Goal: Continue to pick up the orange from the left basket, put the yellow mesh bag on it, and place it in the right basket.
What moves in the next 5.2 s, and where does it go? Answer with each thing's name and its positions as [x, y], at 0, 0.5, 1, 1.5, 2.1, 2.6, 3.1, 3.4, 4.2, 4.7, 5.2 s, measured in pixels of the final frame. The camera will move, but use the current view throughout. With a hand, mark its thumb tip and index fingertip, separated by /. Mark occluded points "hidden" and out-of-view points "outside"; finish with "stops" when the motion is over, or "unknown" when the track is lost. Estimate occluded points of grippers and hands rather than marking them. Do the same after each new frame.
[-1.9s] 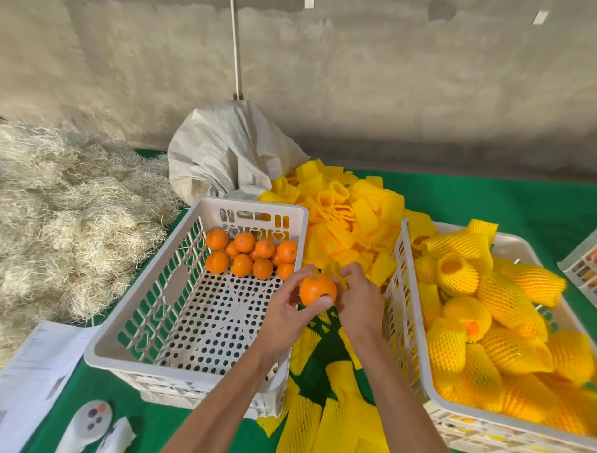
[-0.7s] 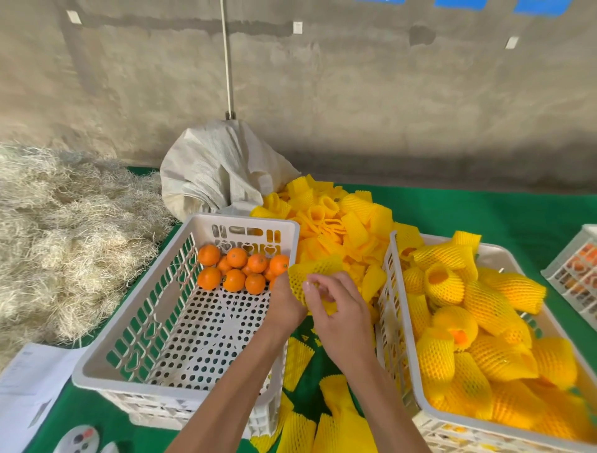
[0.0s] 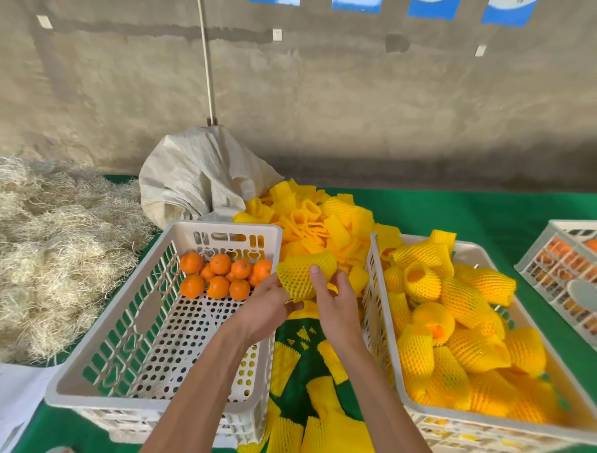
orange: [300, 277] [323, 269] [458, 285] [469, 306] hidden hidden hidden hidden hidden hidden hidden
yellow foam mesh sleeve: [306, 275] [334, 268] [456, 284] [467, 305] hidden hidden hidden hidden [493, 375] stops
orange: [217, 288] [217, 288] [217, 288] [217, 288] [217, 286] [217, 284] [218, 270] [238, 270] [279, 309] [274, 284] [285, 282]
yellow foam mesh sleeve: [323, 395] [323, 395] [323, 395] [323, 395] [323, 395] [323, 395] [323, 395] [323, 395] [324, 398] [316, 298] [322, 287]
left hand: [308, 285]/[317, 273] [320, 272]/[317, 266] [386, 269]/[388, 268] [389, 279]/[393, 280] [242, 269]/[245, 271] [223, 281]/[222, 272] [225, 283]/[216, 258] [253, 274]/[234, 273] [310, 313]/[274, 291] [288, 281]/[275, 273] [288, 270]/[292, 272]
right hand: [317, 267]/[319, 261] [350, 269]/[351, 273] [433, 283]/[480, 270] [440, 304]/[465, 299] [255, 275]/[268, 258] [262, 266]/[274, 253] [291, 269]/[301, 255] [293, 282]/[304, 266] [323, 381]/[320, 374] [319, 292]/[330, 304] [319, 288]/[331, 280]

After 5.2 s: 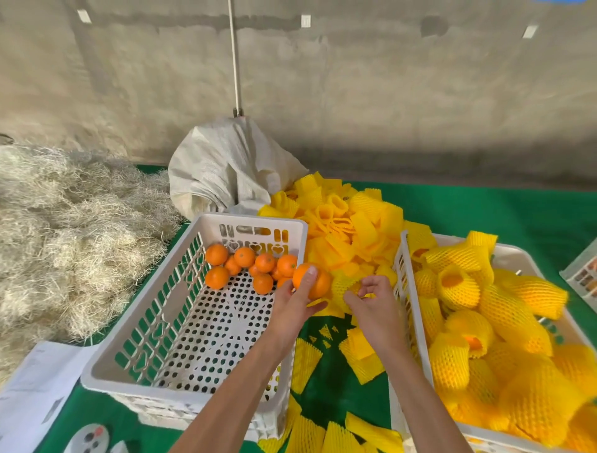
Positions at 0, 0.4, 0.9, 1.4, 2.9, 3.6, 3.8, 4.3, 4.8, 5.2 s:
orange: [312, 281] [328, 253] [354, 256] [342, 260] [337, 257] [336, 258] [329, 251] [407, 244] [514, 284] [514, 284]
yellow foam mesh sleeve: [349, 289] [359, 271] [365, 274] [360, 261] [339, 247] [336, 248] [328, 243] [414, 237] [517, 286] [517, 286]
left hand: [315, 270]/[319, 271] [318, 242]/[330, 249] [350, 238]/[353, 253] [354, 249]/[342, 264] [353, 256]/[329, 244] [352, 253]/[331, 234] [341, 252]/[323, 227] [352, 259]/[341, 230] [343, 258]/[344, 244] [280, 251]/[276, 244]
right hand: [346, 290]/[359, 282] [360, 268]/[371, 279] [353, 266]/[353, 253] [360, 254]/[353, 256] [356, 257]/[357, 253] [353, 257]/[355, 239] [346, 255]/[347, 239] [422, 235]/[389, 233] [380, 247]/[381, 247] [345, 264]/[349, 257]

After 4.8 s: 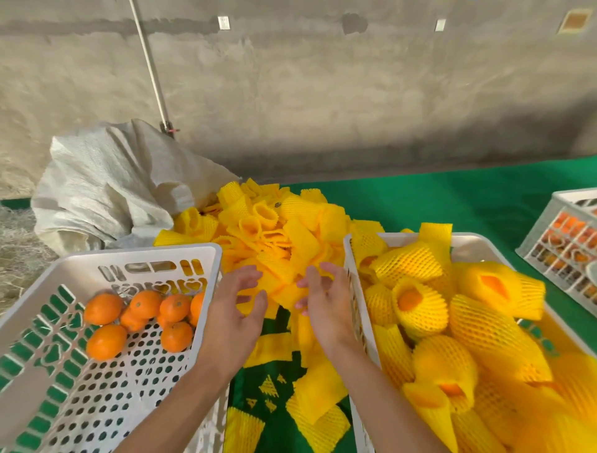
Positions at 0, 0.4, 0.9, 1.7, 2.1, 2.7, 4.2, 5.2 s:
orange: [174, 308] [174, 299] [169, 281] [251, 294] [279, 303] [252, 301] [448, 264] hidden
yellow foam mesh sleeve: hidden hidden [294, 339] [275, 320] [296, 316] [270, 291] [446, 265] [446, 265]
left hand: [263, 290]/[261, 270] [184, 291]/[180, 282] [183, 276]/[173, 266] [271, 297]/[250, 281] [276, 296]/[289, 295] [278, 300]/[262, 285] [277, 303]/[276, 290] [194, 270]/[200, 270]
right hand: [312, 265]/[316, 264] [270, 297]/[278, 285] [287, 344]/[287, 329] [273, 322]/[267, 323] [281, 304]/[282, 301] [263, 289]/[263, 282] [336, 260]/[327, 262] [263, 352]/[277, 343]

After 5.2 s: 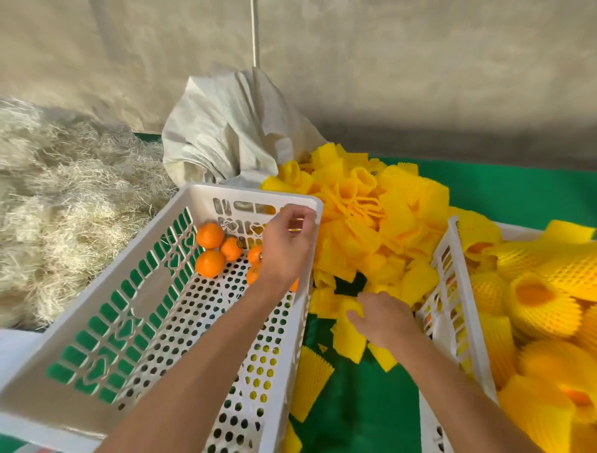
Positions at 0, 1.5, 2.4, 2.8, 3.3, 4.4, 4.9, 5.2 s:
orange: [256, 276] [364, 229] [359, 241] [363, 247] [363, 253] [527, 205] hidden hidden
yellow foam mesh sleeve: [350, 322] [371, 259] [376, 235] [372, 236] [368, 251] [529, 202] outside [584, 232]
left hand: [309, 215]/[314, 216] [359, 212]/[378, 232] [372, 241]/[362, 215] [388, 252]/[360, 221] [373, 271]/[354, 238] [508, 242]/[495, 189] [587, 234]/[590, 228] [517, 231]/[519, 231]
right hand: [348, 307]/[359, 303] [372, 243]/[372, 239] [380, 251]/[390, 240] [396, 237]/[394, 236] [383, 234]/[379, 257] [497, 203]/[533, 196] outside [596, 233]/[569, 216]

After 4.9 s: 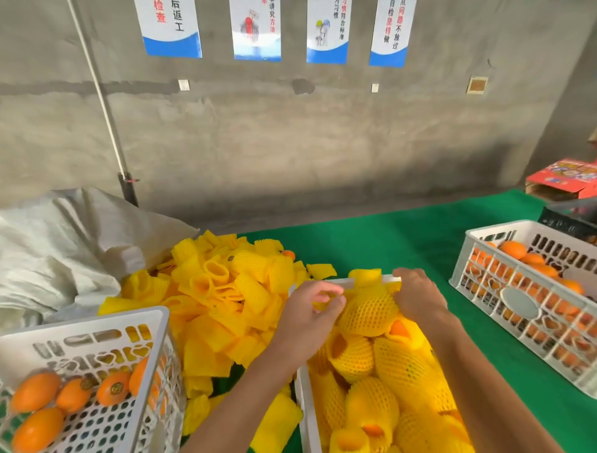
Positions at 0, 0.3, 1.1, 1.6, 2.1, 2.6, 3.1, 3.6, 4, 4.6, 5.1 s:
yellow foam mesh sleeve: [392, 288] [353, 286] hidden hidden hidden hidden hidden hidden hidden hidden hidden
orange: [143, 378] [143, 378] [143, 378] [134, 362] [166, 347] [196, 326] [202, 329] [210, 332] [216, 345] [213, 367] [198, 355]
yellow foam mesh sleeve: hidden hidden hidden hidden [199, 422] [222, 351] [217, 341] [241, 345] [231, 361] [222, 344] [205, 335]
left hand: [342, 295]/[344, 288] [303, 304]/[308, 302] [166, 384]/[139, 370] [154, 357]/[122, 358] [189, 349]/[162, 329] [211, 322]/[188, 316] [197, 322]/[210, 326] [196, 321]/[210, 334] [207, 328]/[220, 344] [229, 351]/[202, 360] [197, 328]/[203, 327]
right hand: [402, 293]/[396, 277] [357, 285]/[345, 275] [207, 440]/[208, 400] [195, 406]/[194, 404] [195, 413]/[205, 412] [226, 331]/[238, 342] [229, 326]/[222, 329] [247, 337]/[247, 337] [231, 355]/[236, 364] [234, 330]/[251, 358] [221, 338]/[229, 341]

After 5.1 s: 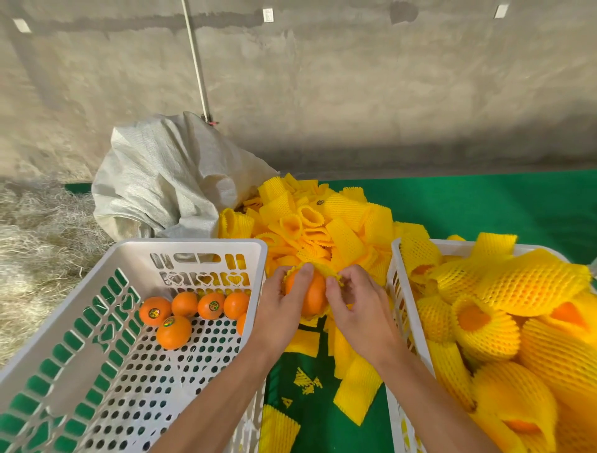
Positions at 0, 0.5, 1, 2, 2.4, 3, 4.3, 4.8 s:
orange: [306, 292] [307, 281] [313, 284] [350, 254] [455, 225] [471, 240] stops
yellow foam mesh sleeve: [315, 274] [312, 265] [313, 274] [348, 251] [453, 223] [475, 244] stops
orange: [237, 305] [237, 305] [237, 305] [237, 305] [237, 305] [237, 305] [237, 302] [300, 256]
yellow foam mesh sleeve: hidden hidden hidden hidden hidden hidden [328, 257] [328, 291]
left hand: [309, 264]/[308, 266] [326, 285]/[289, 268] [331, 294]/[301, 269] [361, 258]/[353, 238] [470, 240]/[452, 196] [409, 242]/[403, 225] [254, 326]/[250, 296] [311, 256]/[309, 254]
right hand: [329, 280]/[336, 285] [338, 277]/[335, 277] [334, 291]/[328, 279] [357, 276]/[340, 306] unknown

